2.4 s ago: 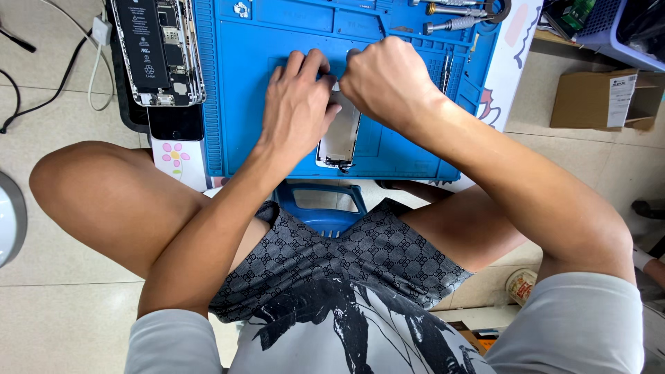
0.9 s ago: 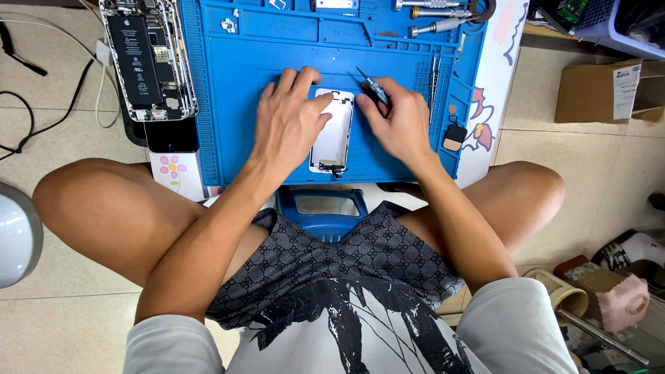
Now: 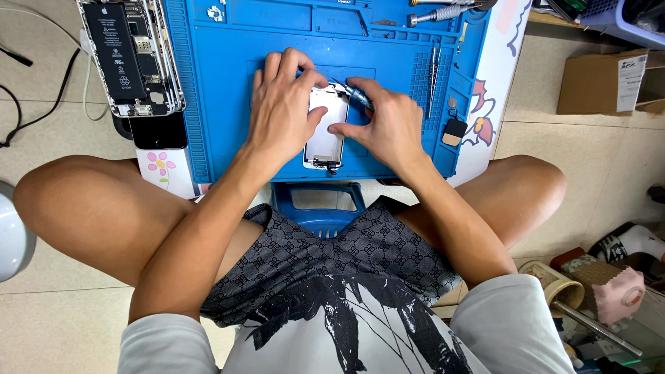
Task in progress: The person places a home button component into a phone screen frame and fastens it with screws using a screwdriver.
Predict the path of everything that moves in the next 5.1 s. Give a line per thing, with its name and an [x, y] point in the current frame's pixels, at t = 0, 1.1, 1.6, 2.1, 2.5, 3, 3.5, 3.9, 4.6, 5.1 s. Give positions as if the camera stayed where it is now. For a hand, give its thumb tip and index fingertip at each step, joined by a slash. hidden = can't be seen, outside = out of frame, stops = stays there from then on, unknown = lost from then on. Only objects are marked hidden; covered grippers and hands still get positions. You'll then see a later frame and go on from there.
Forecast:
white phone screen assembly: [326, 127] [325, 126] [326, 126] [331, 126] [330, 128] [328, 97] stops
light blue precision screwdriver: [356, 96] [346, 87] [357, 88] [356, 66] [342, 69] [379, 70] [392, 81] [378, 101] [387, 104] [387, 105]
left hand: [325, 113]/[320, 83] [326, 115]/[316, 81] [334, 121]/[318, 79] [340, 169]/[330, 94] [328, 189]/[327, 102] [321, 150]/[319, 83] [319, 148]/[309, 89] [330, 97]/[334, 85] [337, 99]/[333, 96] [340, 102]/[338, 95]
right hand: [331, 129]/[351, 81] [331, 130]/[346, 85] [332, 128]/[349, 80] [348, 64]/[347, 59] [334, 64]/[333, 54] [368, 65]/[369, 63] [380, 71]/[383, 70] [361, 98]/[365, 92] [368, 101]/[375, 96] [367, 102]/[374, 98]

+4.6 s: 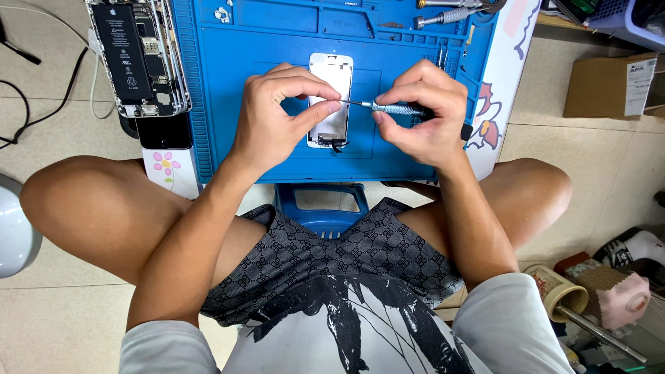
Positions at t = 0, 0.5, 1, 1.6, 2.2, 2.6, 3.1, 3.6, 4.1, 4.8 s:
white phone screen assembly: [329, 100] [329, 100] [329, 100] [329, 100] [329, 100] [329, 100] [329, 100] [338, 101] [320, 99] [334, 116]
light blue precision screwdriver: [392, 108] [392, 108] [392, 108] [393, 108] [397, 111] [396, 98] [443, 63] [442, 60] [441, 58] [448, 66]
left hand: [341, 102]/[337, 99] [344, 105]/[343, 98] [342, 104]/[342, 100] [345, 105]/[342, 101] [347, 108]/[343, 106] [341, 103]/[340, 100] [338, 98]/[308, 74] [346, 129]/[320, 80] [312, 118]/[315, 101] [327, 121]/[327, 113]
right hand: [372, 104]/[380, 99] [372, 106]/[379, 101] [370, 105]/[375, 100] [372, 105]/[375, 100] [372, 105]/[382, 97] [380, 99]/[388, 95] [432, 64]/[430, 59] [434, 56]/[433, 49] [433, 55]/[432, 48] [450, 60]/[443, 58]

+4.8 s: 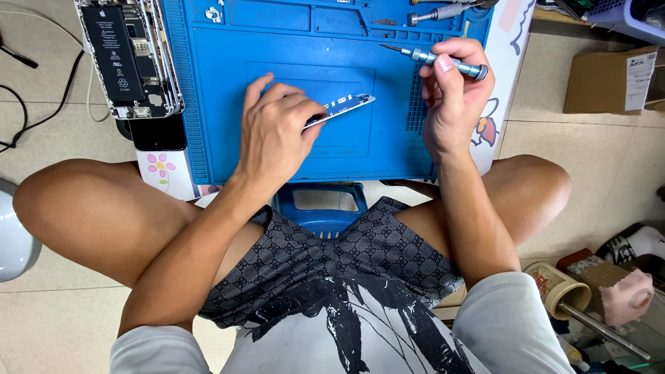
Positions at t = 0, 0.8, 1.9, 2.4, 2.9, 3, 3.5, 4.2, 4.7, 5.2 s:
white phone screen assembly: [327, 114] [321, 116] [343, 104] [355, 108] [354, 109] [354, 109] [351, 108] [348, 110] [348, 109] [340, 112]
light blue precision screwdriver: [442, 62] [434, 64] [431, 65] [420, 76] [411, 84] [413, 84] [395, 101] [391, 105] [387, 109] [368, 110]
left hand: [322, 120]/[321, 111] [323, 126]/[319, 111] [333, 110]/[317, 111] [352, 111]/[354, 105] [354, 113]/[356, 106] [353, 111]/[356, 105] [348, 108]/[356, 105] [349, 111]/[357, 107] [349, 111]/[357, 106] [344, 111]/[359, 106]
right hand: [444, 56]/[436, 53] [435, 56]/[428, 54] [436, 59]/[428, 57] [427, 64]/[410, 69] [400, 76]/[397, 82] [407, 76]/[401, 81] [375, 94]/[380, 99] [366, 98]/[373, 104] [363, 100]/[370, 106] [357, 105]/[360, 99]

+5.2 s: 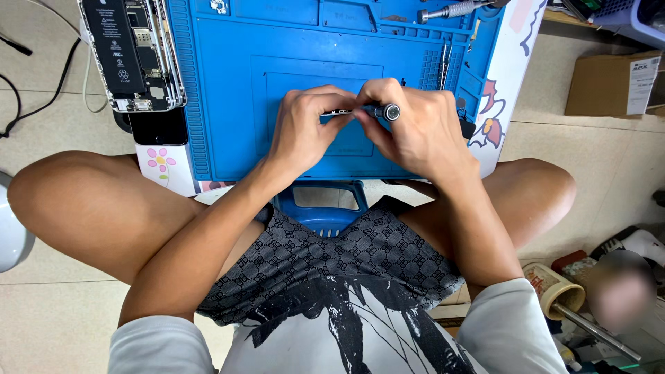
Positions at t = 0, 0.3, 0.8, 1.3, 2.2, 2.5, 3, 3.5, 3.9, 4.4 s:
white phone screen assembly: [348, 111] [349, 108] [363, 109] [350, 113] [359, 111] [359, 112] [361, 111] [362, 111] [356, 107] [359, 118]
light blue precision screwdriver: [377, 110] [382, 111] [397, 127] [401, 148] [398, 143] [397, 145] [391, 142] [393, 144] [441, 108] [415, 122]
left hand: [350, 109]/[367, 105] [352, 107]/[364, 104] [356, 114]/[368, 113] [344, 126]/[354, 123] [361, 121]/[363, 125] [362, 120]/[362, 125] [358, 115]/[360, 124] [354, 114]/[357, 123] [354, 109]/[357, 108] [356, 116]/[365, 118]
right hand: [367, 104]/[370, 99] [366, 105]/[373, 102] [376, 121]/[384, 122] [384, 144]/[386, 140] [387, 148]/[392, 136] [389, 138]/[397, 138] [383, 145]/[385, 135] [384, 138]/[391, 132] [404, 116]/[409, 98] [386, 115]/[380, 107]

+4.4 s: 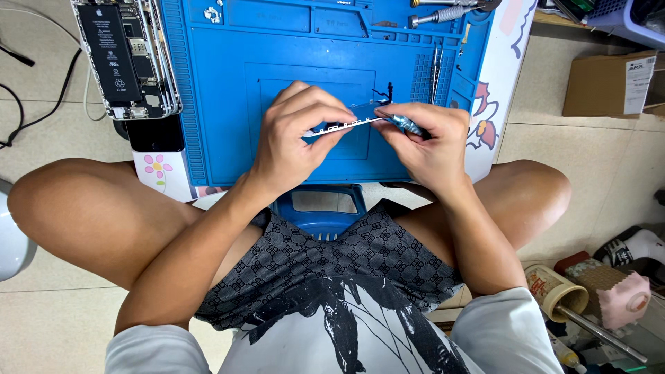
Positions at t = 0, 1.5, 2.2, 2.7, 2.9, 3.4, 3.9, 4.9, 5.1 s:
light blue precision screwdriver: [406, 125] [398, 157] [384, 153] [382, 152] [382, 153] [383, 154] [385, 157] [379, 160] [377, 157]
left hand: [347, 120]/[355, 122] [357, 137]/[360, 141] [341, 111]/[349, 116] [338, 114]/[346, 118] [341, 113]/[348, 120] [342, 114]/[348, 124] [345, 116]/[349, 127] stops
right hand: [377, 119]/[371, 111] [377, 134]/[369, 136] [375, 148]/[376, 146] [370, 149]/[374, 147] [370, 149]/[372, 146] [372, 153]/[376, 150] [379, 156]/[378, 152] [375, 156]/[370, 148] [371, 157]/[373, 151]

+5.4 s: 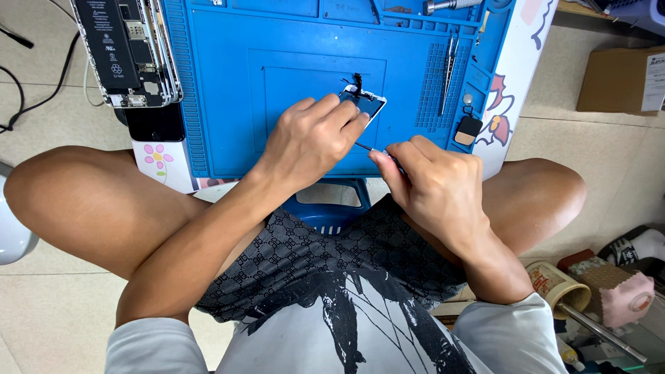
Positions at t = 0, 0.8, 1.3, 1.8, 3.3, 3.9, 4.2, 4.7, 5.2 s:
white phone screen assembly: [355, 109] [355, 112] [358, 116] [356, 120] [356, 135] [350, 93] [349, 96] [345, 107] [345, 107]
light blue precision screwdriver: [391, 157] [401, 170] [404, 173] [500, 80] [395, 56] [432, 48] [418, 58] [407, 78] [394, 90]
left hand: [354, 117]/[360, 122] [360, 124]/[362, 128] [367, 133]/[366, 130] [360, 113]/[360, 110] [362, 141]/[354, 127] [347, 102]/[349, 124] [346, 121]/[353, 123] [341, 81]/[347, 74] [351, 93]/[354, 82]
right hand: [376, 152]/[386, 153] [380, 157]/[396, 164] [384, 157]/[400, 171] [513, 78]/[500, 73] [382, 53]/[380, 45] [420, 42]/[422, 34] [404, 50]/[408, 42] [392, 74]/[399, 67] [370, 92]/[384, 89]

